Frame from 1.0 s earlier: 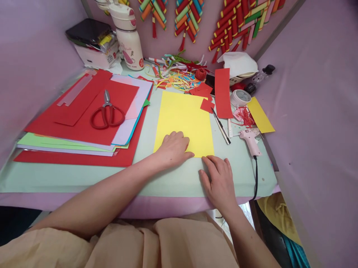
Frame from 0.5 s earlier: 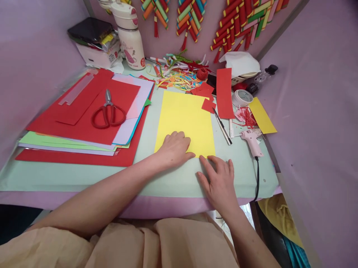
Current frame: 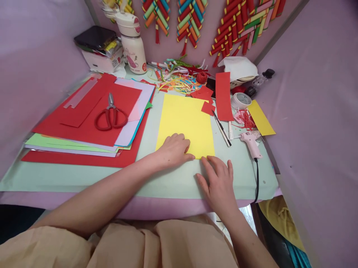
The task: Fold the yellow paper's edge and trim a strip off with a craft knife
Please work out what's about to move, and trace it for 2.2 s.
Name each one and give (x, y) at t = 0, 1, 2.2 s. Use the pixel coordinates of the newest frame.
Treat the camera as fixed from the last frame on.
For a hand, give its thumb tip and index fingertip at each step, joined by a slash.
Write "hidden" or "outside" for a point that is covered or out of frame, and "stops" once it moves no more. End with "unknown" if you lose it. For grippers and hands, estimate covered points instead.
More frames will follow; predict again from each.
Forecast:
left hand: (194, 156)/(184, 154) (182, 155)/(183, 154) (172, 156)/(165, 156)
right hand: (199, 173)/(202, 159) (184, 178)/(189, 159) (178, 176)/(181, 157)

